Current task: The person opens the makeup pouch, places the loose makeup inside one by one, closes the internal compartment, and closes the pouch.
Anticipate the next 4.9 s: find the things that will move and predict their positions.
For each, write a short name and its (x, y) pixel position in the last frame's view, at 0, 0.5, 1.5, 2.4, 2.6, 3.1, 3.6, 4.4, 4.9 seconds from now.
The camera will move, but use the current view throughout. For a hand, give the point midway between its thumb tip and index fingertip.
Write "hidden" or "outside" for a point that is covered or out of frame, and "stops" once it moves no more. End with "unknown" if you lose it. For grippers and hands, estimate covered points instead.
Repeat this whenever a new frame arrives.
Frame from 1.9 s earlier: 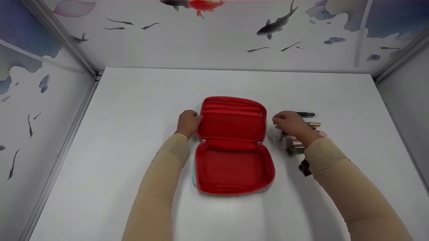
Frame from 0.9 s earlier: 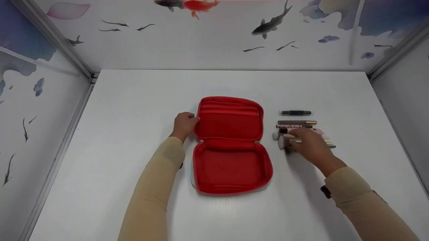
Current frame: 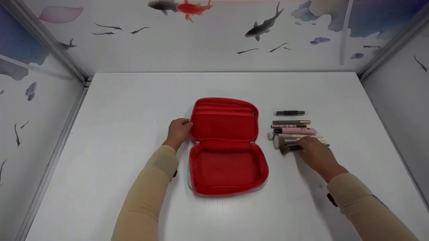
black-handled powder brush: (304, 147) (304, 147) (302, 145) (271, 124) (263, 121) (245, 113) (236, 111) (235, 108) (231, 110)
right hand: (299, 149) (298, 147) (304, 147) (270, 126) (260, 123) (244, 115) (233, 112) stops

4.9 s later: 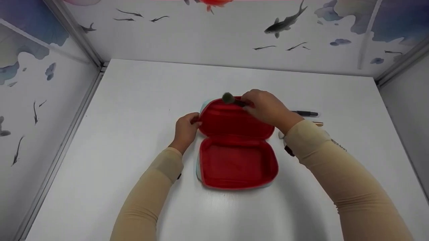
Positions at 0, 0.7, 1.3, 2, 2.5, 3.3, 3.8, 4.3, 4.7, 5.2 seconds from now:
black-handled powder brush: (247, 104) (246, 107) (247, 112) (246, 111) (244, 113) (244, 116) (243, 117) (242, 120) (240, 123) (239, 124)
right hand: (245, 107) (246, 111) (247, 114) (247, 112) (245, 116) (245, 117) (243, 119) (242, 121) (240, 128) (239, 131)

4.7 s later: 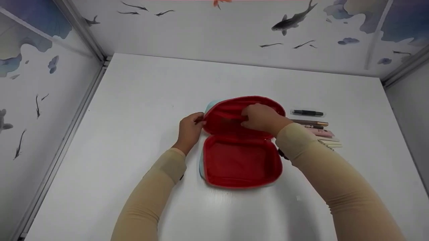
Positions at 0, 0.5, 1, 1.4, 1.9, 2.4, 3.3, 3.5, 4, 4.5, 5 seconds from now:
right hand: (245, 126) (244, 129) (245, 125) (246, 118) (257, 114) (276, 117) (299, 137) (303, 143) (307, 151) (309, 152) (314, 152)

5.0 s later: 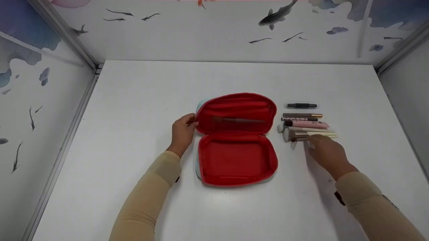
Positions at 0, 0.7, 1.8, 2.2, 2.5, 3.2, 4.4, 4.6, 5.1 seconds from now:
slim cream-handled eye brush: (314, 139) (314, 140) (312, 140) (312, 140) (311, 139) (306, 132) (270, 111) (265, 108) (255, 107)
right hand: (309, 145) (309, 144) (305, 144) (305, 144) (305, 143) (298, 133) (261, 112) (257, 110) (245, 107)

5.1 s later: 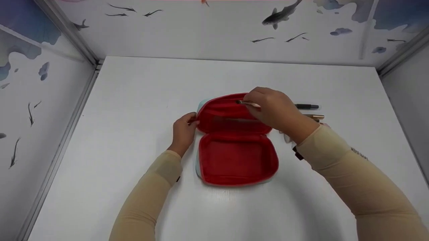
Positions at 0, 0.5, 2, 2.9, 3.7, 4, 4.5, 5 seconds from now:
slim cream-handled eye brush: (258, 106) (252, 107) (246, 112) (245, 114) (242, 122) stops
right hand: (247, 106) (241, 106) (242, 113) (240, 116) (240, 121) (239, 122) (243, 114) (257, 112)

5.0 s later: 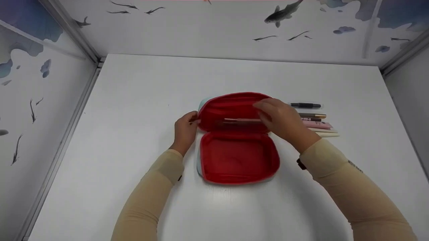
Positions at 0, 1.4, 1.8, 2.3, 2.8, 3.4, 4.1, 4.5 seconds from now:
right hand: (259, 111) (295, 126) (302, 133) (306, 137) (303, 137) stops

